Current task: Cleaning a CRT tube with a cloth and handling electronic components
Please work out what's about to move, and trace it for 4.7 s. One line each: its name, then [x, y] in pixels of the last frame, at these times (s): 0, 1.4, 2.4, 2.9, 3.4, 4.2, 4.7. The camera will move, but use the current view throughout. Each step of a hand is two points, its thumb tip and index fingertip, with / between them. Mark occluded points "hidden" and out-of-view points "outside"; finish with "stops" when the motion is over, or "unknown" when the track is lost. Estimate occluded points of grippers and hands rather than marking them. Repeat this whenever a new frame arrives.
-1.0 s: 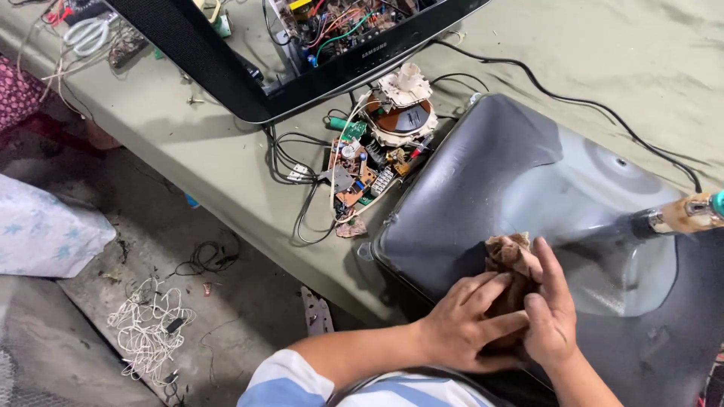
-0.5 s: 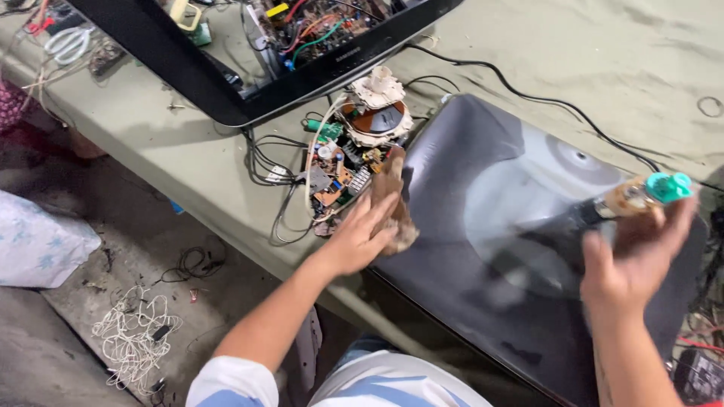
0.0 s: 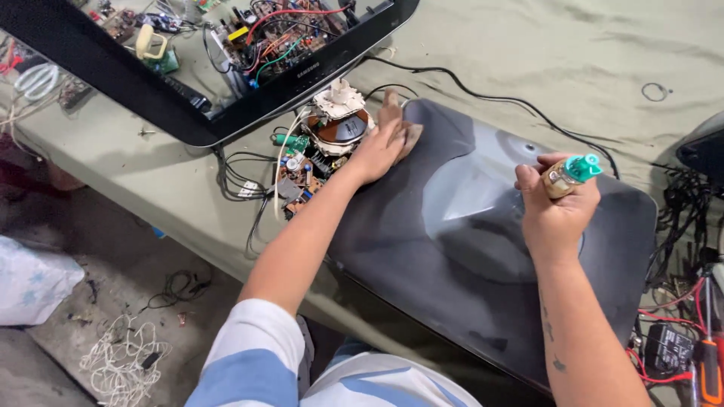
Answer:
brown cleaning cloth: [398, 124] [469, 122] [454, 168] [375, 297] [312, 260] [311, 254] [312, 253]
grey CRT tube with green-capped neck: [498, 232] [506, 235] [501, 241] [482, 235] [482, 245] [474, 230] [479, 238]
left hand: [402, 136]/[400, 116] [473, 142]/[477, 129] [460, 193]/[452, 139] [382, 324]/[378, 303] [306, 259]/[305, 242] [307, 256]/[306, 240] [310, 252]/[309, 236]
right hand: [523, 168]/[542, 165] [519, 173]/[537, 169] [524, 169]/[542, 163] [524, 164]/[539, 158] [526, 171]/[543, 166] [531, 168]/[523, 183] [528, 165]/[547, 159]

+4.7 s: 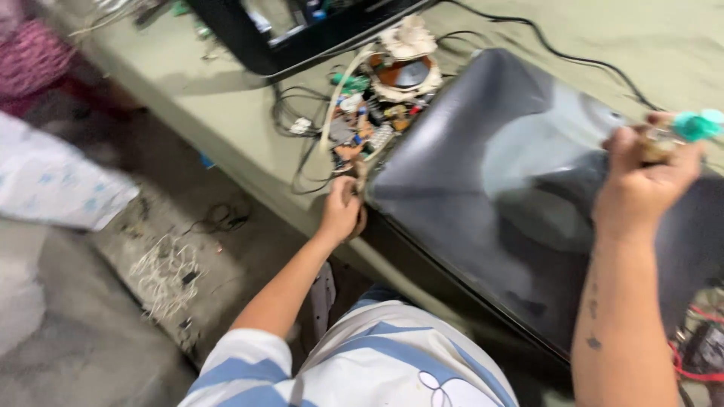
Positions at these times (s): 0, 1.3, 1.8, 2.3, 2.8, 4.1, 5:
brown cleaning cloth: [358, 198] [355, 199] [354, 180] [350, 148] [409, 187] [507, 218] [513, 247]
grey CRT tube with green-capped neck: [543, 203] [563, 205] [564, 200] [569, 205] [600, 209] [589, 208] [572, 208]
left hand: [355, 196]/[357, 181] [353, 202]/[357, 184] [353, 196]/[353, 177] [348, 164]/[345, 136] [400, 221]/[409, 199] [491, 220]/[510, 204] [503, 268]/[514, 228]
right hand: [626, 127]/[652, 122] [623, 129]/[654, 120] [620, 125]/[651, 116] [618, 130]/[653, 120] [618, 131]/[646, 127] [609, 176]/[669, 152] [604, 301]/[605, 281]

